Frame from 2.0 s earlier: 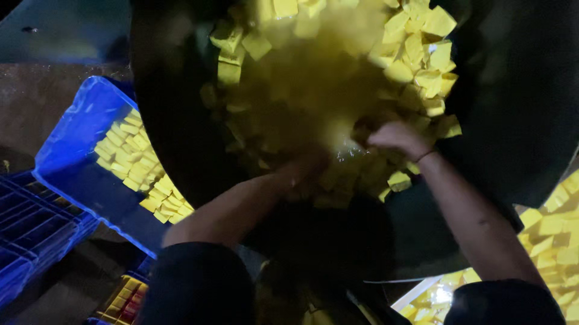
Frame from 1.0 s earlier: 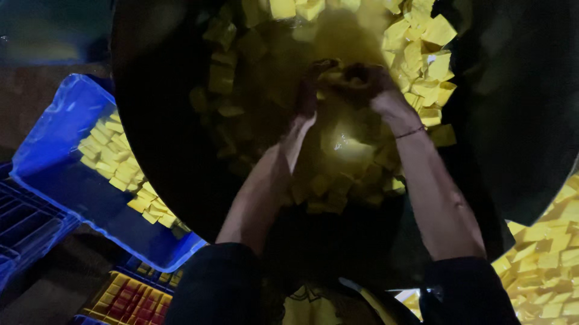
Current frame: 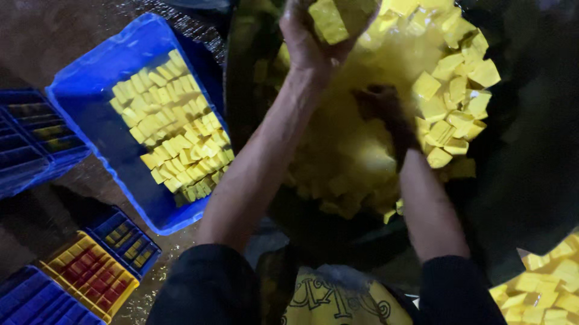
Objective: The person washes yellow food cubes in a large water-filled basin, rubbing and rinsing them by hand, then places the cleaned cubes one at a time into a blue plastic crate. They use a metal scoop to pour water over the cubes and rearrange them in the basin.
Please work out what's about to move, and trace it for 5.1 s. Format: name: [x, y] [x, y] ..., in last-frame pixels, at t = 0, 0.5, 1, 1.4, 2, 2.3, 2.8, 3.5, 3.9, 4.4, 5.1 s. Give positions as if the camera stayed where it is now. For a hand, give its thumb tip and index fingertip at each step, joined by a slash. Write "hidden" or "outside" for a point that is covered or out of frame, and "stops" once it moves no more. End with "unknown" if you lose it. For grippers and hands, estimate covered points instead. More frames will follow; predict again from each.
stack of yellow food cubes: [338, 18] [216, 43] [199, 119] [190, 128] [184, 140] hidden hidden hidden hidden hidden hidden
stack of yellow food cubes: hidden hidden hidden hidden hidden hidden hidden hidden [328, 73] [370, 80] [333, 19]
left hand: outside [165, 43]/[194, 7] [189, 104]/[207, 78] [179, 108]/[208, 102] [207, 158]/[187, 150] [183, 133]/[154, 127] [358, 145]/[366, 134] [309, 69]/[305, 62] [325, 65]/[324, 68] [363, 67]/[373, 70] outside
right hand: [354, 95]/[350, 82] [319, 113]/[314, 99] [184, 149]/[182, 121] [154, 142]/[159, 125] [137, 133]/[161, 108] [175, 169]/[175, 144] [361, 166]/[358, 150] [359, 75]/[359, 63] [361, 66]/[362, 61] [374, 88]/[376, 84] [364, 130]/[365, 129]

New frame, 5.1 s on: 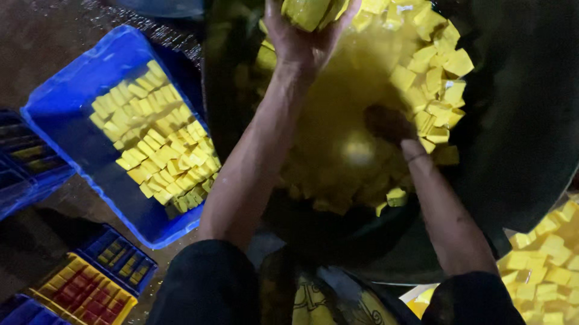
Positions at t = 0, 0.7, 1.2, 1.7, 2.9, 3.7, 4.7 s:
stack of yellow food cubes: [313, 11] [163, 59] [192, 132] [201, 127] hidden hidden hidden
left hand: outside [126, 69]/[141, 17] [190, 119]/[203, 93] [193, 125]/[220, 114] [347, 148]/[362, 123] [347, 114]/[347, 103] [344, 29]/[359, 25]
right hand: [354, 123]/[355, 122] [316, 103]/[309, 91] [174, 159]/[169, 127] [154, 139]/[161, 129] [358, 173]/[360, 160] [377, 73]/[378, 64] [395, 81]/[390, 62]

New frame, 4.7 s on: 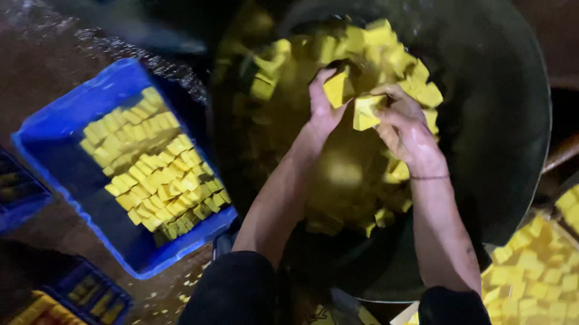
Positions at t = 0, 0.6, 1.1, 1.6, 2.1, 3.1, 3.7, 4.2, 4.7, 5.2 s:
stack of yellow food cubes: [338, 88] [266, 50] [193, 103] [357, 69] [329, 79] [352, 103] [302, 43] [202, 133] [166, 159] [151, 162]
broken yellow food cube: [368, 112] outside hidden hidden hidden hidden hidden hidden hidden hidden
left hand: [331, 64]/[344, 61] [231, 86]/[240, 75] [182, 101]/[189, 87] [342, 48]/[357, 48] [316, 64]/[326, 65] [340, 82]/[351, 82] [262, 35]/[282, 21] [179, 124]/[193, 101] [140, 151]/[171, 137] [169, 175]/[143, 165]
right hand: [379, 109]/[374, 93] outside [293, 160]/[292, 132] [378, 156]/[375, 141] [352, 99]/[356, 92] [353, 93]/[360, 84] [285, 110]/[286, 98] [213, 186]/[206, 155] [129, 167]/[137, 156] [98, 151]/[130, 139]

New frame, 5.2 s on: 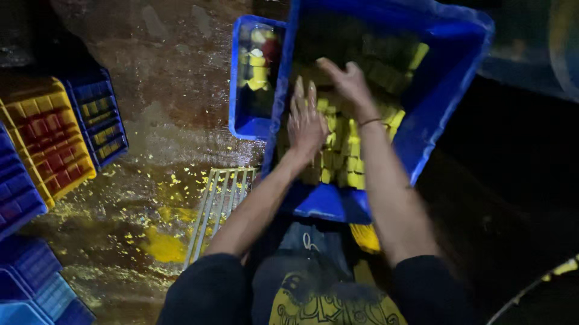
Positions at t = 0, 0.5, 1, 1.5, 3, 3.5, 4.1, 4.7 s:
stack of yellow food cubes: hidden hidden hidden hidden outside outside [544, 171] [451, 193]
left hand: [319, 116]/[306, 86] [512, 154]/[523, 127] [422, 212]/[430, 207] [438, 183]/[442, 174] outside outside [544, 150]/outside [439, 158]/[454, 151]
right hand: [314, 54]/[332, 59] outside/[543, 294] [439, 223]/[448, 219] [507, 202]/[513, 195] [462, 211]/[467, 201] [446, 180]/[458, 168] [489, 219]/[494, 204] [465, 224]/[496, 191]

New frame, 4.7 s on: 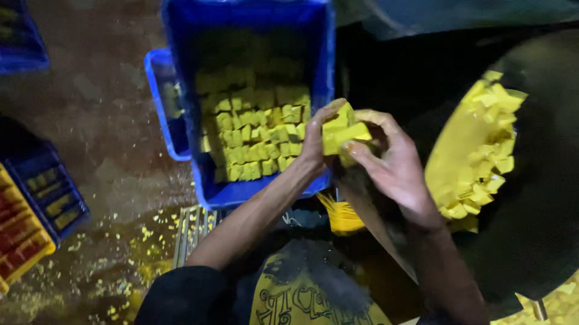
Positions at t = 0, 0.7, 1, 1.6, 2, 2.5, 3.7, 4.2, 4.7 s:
stack of yellow food cubes: [344, 132] [283, 107] hidden hidden hidden hidden hidden hidden hidden
stack of yellow food cubes: hidden hidden hidden hidden hidden hidden [440, 146] [454, 110] [496, 102]
left hand: [331, 110]/[345, 103] [284, 133]/[278, 117] [271, 113]/[263, 95] [406, 188]/[432, 183] [346, 175]/[360, 169] [369, 150]/[380, 139] [424, 160]/[428, 145] [462, 121]/[456, 108] [484, 83]/[500, 80]
right hand: [347, 145]/[361, 111] [256, 70]/[287, 48] [290, 87]/[302, 71] [407, 199]/[416, 189] [383, 180]/[388, 170] [417, 129]/[425, 125] [445, 154]/[453, 148] [444, 146]/[453, 138] [436, 133]/[440, 126]

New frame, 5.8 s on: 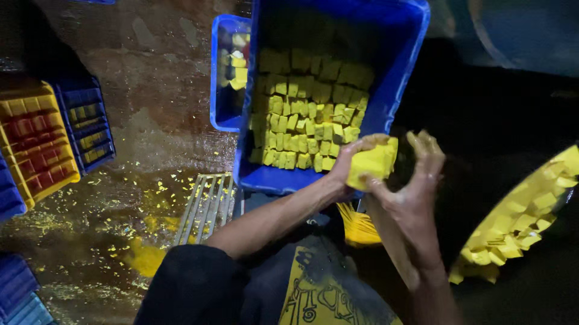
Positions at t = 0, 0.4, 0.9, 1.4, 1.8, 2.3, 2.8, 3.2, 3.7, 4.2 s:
stack of yellow food cubes: [372, 163] [367, 75] hidden hidden hidden hidden hidden hidden hidden hidden
stack of yellow food cubes: hidden hidden hidden hidden hidden hidden hidden [473, 189] [513, 150] [548, 146]
left hand: [371, 143]/[386, 139] [341, 48]/[356, 72] [331, 49]/[325, 59] [507, 241]/[526, 236] [376, 218]/[382, 215] [429, 208]/[433, 200] [453, 184]/[448, 176] [482, 186]/[475, 184] [520, 125]/[523, 132] [554, 114]/[562, 120]
right hand: [368, 183]/[399, 147] [355, 72]/[359, 63] [362, 64]/[379, 52] [469, 266]/[485, 254] [371, 224]/[372, 219] [457, 187]/[461, 181] [470, 201]/[471, 196] [471, 199]/[478, 195] [437, 207]/[442, 200] [430, 166]/[438, 155]

